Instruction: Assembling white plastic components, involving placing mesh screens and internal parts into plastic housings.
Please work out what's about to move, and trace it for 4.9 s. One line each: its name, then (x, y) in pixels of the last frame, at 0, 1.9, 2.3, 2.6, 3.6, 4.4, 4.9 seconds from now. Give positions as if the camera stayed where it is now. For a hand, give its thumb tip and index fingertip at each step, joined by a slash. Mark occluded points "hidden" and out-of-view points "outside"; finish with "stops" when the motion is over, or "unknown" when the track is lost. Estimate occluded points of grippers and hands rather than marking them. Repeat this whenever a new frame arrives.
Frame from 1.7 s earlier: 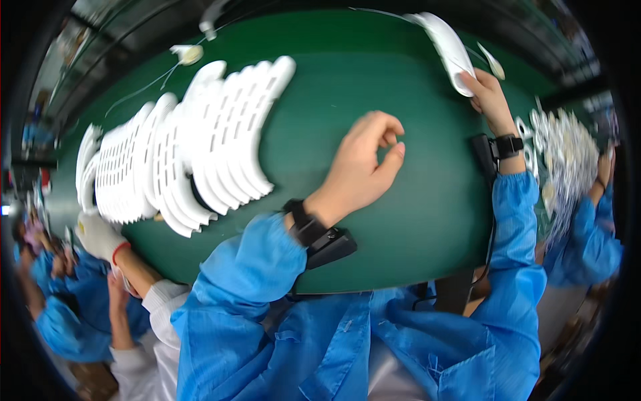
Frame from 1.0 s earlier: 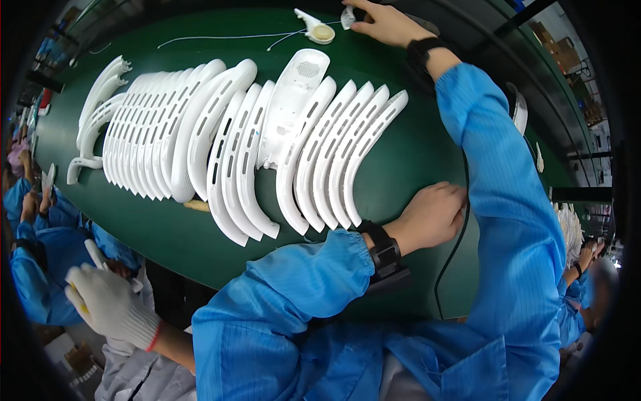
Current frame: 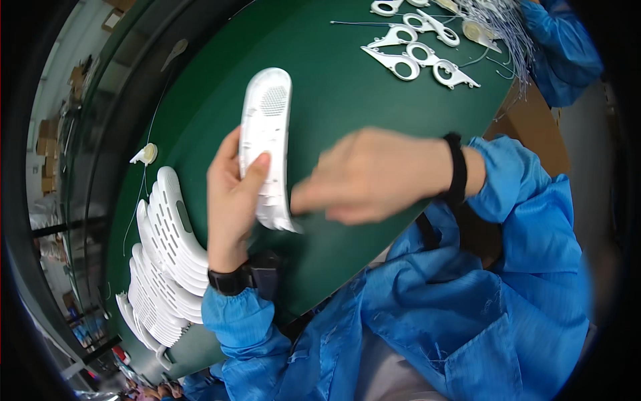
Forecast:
white curved plastic housing: (266, 145) (251, 144) (254, 143) (254, 143) (230, 148) stops
white plastic ring bracket: (396, 64) (265, 134) (265, 132) (264, 133) hidden hidden hidden
left hand: (269, 154)/(259, 128) (269, 153)/(256, 152) (263, 148)/(253, 126) (264, 148)/(257, 123) unknown
right hand: (339, 198)/(317, 188) (285, 132)/(268, 113) (276, 129)/(277, 117) (268, 133)/(274, 117) unknown

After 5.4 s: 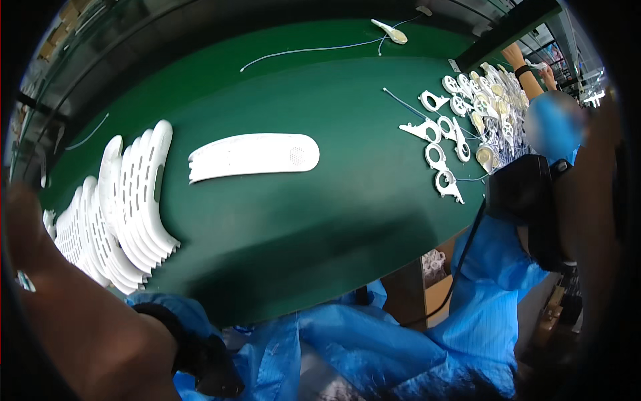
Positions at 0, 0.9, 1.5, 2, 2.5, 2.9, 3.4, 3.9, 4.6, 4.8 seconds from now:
white curved plastic housing: (254, 155) (254, 155) (272, 120) (240, 22) (243, 13) stops
white plastic ring bracket: (425, 130) (425, 130) (425, 130) (425, 130) (425, 130) (425, 130) (425, 130) (431, 129) (399, 112) (389, 86)
right hand: (502, 183)/(517, 67) (518, 146)/(539, 13) (549, 102)/(570, 31) unknown

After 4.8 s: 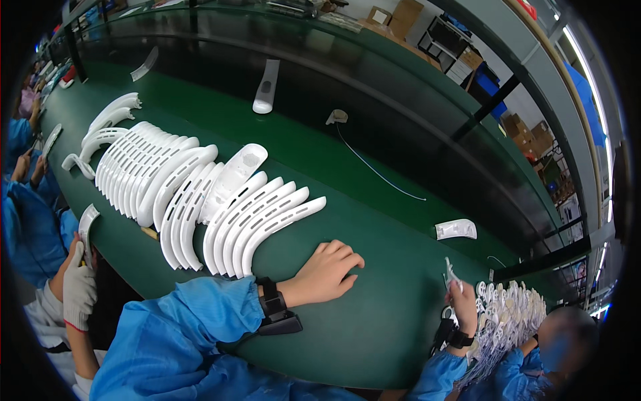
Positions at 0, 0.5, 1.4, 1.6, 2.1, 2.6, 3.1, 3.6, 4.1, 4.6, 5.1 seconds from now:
white curved plastic housing: (266, 86) (266, 86) (366, 145) (384, 223) (372, 275) (360, 273) (303, 216) (300, 220) (296, 222) (290, 230) (290, 230)
white plastic ring bracket: (452, 276) (365, 124) (399, 147) (422, 228) (399, 278) (405, 266) (405, 265) (405, 264) (407, 264) (398, 289) (386, 292)
left hand: (354, 278)/(360, 268) (355, 281)/(360, 273) (352, 279)/(353, 276) (369, 277)/(380, 265) (355, 270)/(368, 252) (340, 275)/(362, 252) (271, 235)/(293, 205) (271, 231)/(304, 209) (269, 233)/(279, 208) (349, 301)/(360, 285) (354, 305)/(363, 285)
right hand: (451, 282)/(447, 295) (357, 130)/(358, 136) (390, 166)/(390, 166) (407, 244)/(420, 248) (407, 264)/(393, 277) (418, 252)/(402, 273) (418, 252)/(402, 273) (419, 252)/(402, 271) (421, 253)/(403, 271) (399, 264)/(397, 282) (386, 289)/(389, 288)

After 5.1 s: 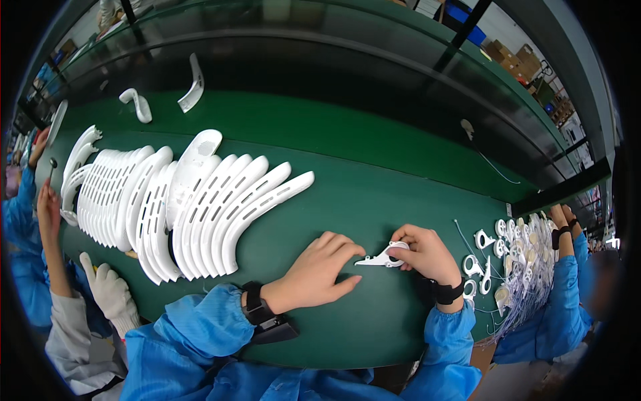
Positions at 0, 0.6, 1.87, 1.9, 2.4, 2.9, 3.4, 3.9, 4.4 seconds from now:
white curved plastic housing: (194, 84) (194, 84) (224, 70) (228, 69) (304, 99) (386, 261) (369, 246) (372, 253) (381, 247)
white plastic ring bracket: (387, 257) (384, 257) (272, 110) (272, 110) (397, 125) (373, 284) (381, 245) (349, 248) (353, 240)
left hand: (354, 277)/(360, 253) (353, 275)/(358, 253) (361, 271)/(365, 249) (361, 271)/(364, 249) (354, 262)/(356, 245) (350, 239)/(350, 213) (320, 230)/(329, 218) (339, 257)/(338, 247) (339, 252)/(332, 250)
right hand: (389, 250)/(394, 247) (388, 250)/(393, 247) (274, 98)/(296, 99) (271, 99)/(292, 99) (378, 149)/(389, 154) (372, 309)/(380, 307) (392, 243)/(388, 249) (359, 243)/(361, 238) (359, 246)/(366, 230)

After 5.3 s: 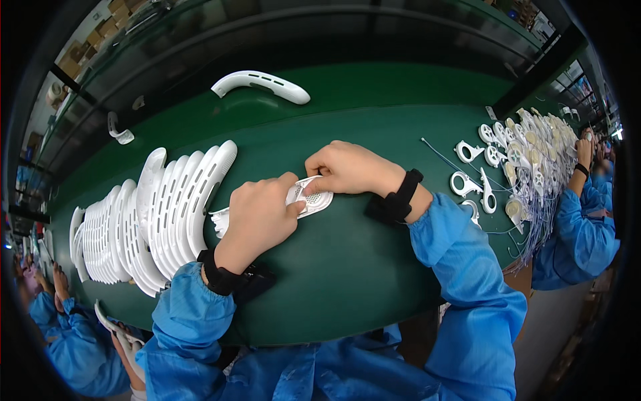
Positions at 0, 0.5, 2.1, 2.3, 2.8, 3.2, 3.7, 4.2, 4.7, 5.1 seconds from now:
white curved plastic housing: (293, 200) (291, 191) (442, 67) stops
white curved plastic housing: (260, 81) (260, 81) (321, 193) (322, 195) (292, 192) (286, 189) (300, 191) (305, 190) (302, 199) (313, 151)
white plastic ring bracket: (463, 184) (463, 184) (463, 184) (465, 185) (386, 173) (333, 176) (334, 191) (329, 189) (325, 195) hidden
left hand: (299, 208)/(291, 189) (278, 195)/(275, 179) (336, 211)/(325, 176) (333, 213)/(320, 186) (309, 207)/(297, 192) (309, 199)/(300, 184) (316, 209)/(306, 207) (310, 209)/(303, 206) (313, 203)/(309, 187) (292, 207)/(291, 175)
right hand: (307, 194)/(322, 185) (333, 182)/(347, 179) (456, 180)/(463, 166) (459, 193)/(467, 178) (390, 167)/(392, 175) (335, 180)/(339, 190) (334, 199)/(342, 187) (329, 203)/(336, 181) (320, 189)/(334, 182) (362, 157)/(362, 159)

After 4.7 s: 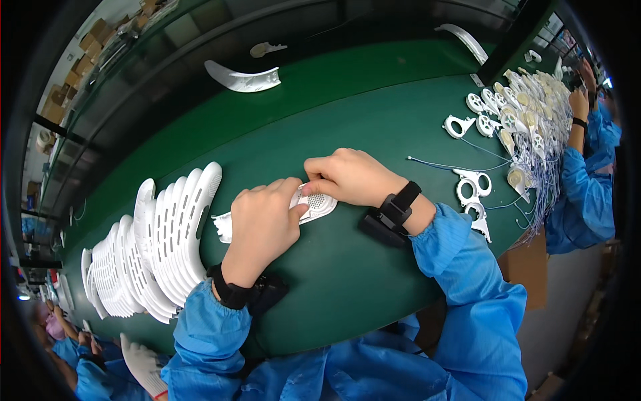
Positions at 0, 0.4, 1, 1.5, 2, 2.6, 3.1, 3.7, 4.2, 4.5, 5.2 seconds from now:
white curved plastic housing: (290, 207) (297, 154) (425, 50) stops
white curved plastic housing: (240, 79) (240, 79) (241, 70) (246, 164) (282, 215) (276, 209) (271, 205) (280, 203) (280, 204) (283, 200) (280, 210)
white plastic ring bracket: (458, 125) (458, 125) (458, 125) (458, 125) (458, 125) (473, 125) (297, 191) (300, 195) (297, 198) stops
left hand: (303, 208)/(296, 193) (278, 218)/(269, 187) (302, 219)/(304, 208) (276, 204)/(281, 187) (264, 223)/(269, 200) (256, 216)/(266, 192) (275, 215)/(270, 199) (290, 210)/(279, 210) (294, 216)/(283, 217) (296, 216)/(287, 213) (289, 213)/(277, 198)
right hand: (308, 192)/(321, 182) (346, 152)/(347, 153) (324, 60)/(320, 39) (294, 191)/(295, 179) (464, 158)/(464, 144) (487, 121)/(482, 92) (306, 183)/(311, 184) (305, 198)/(307, 182) (308, 204)/(307, 183) (310, 205)/(309, 181) (295, 199)/(308, 185)

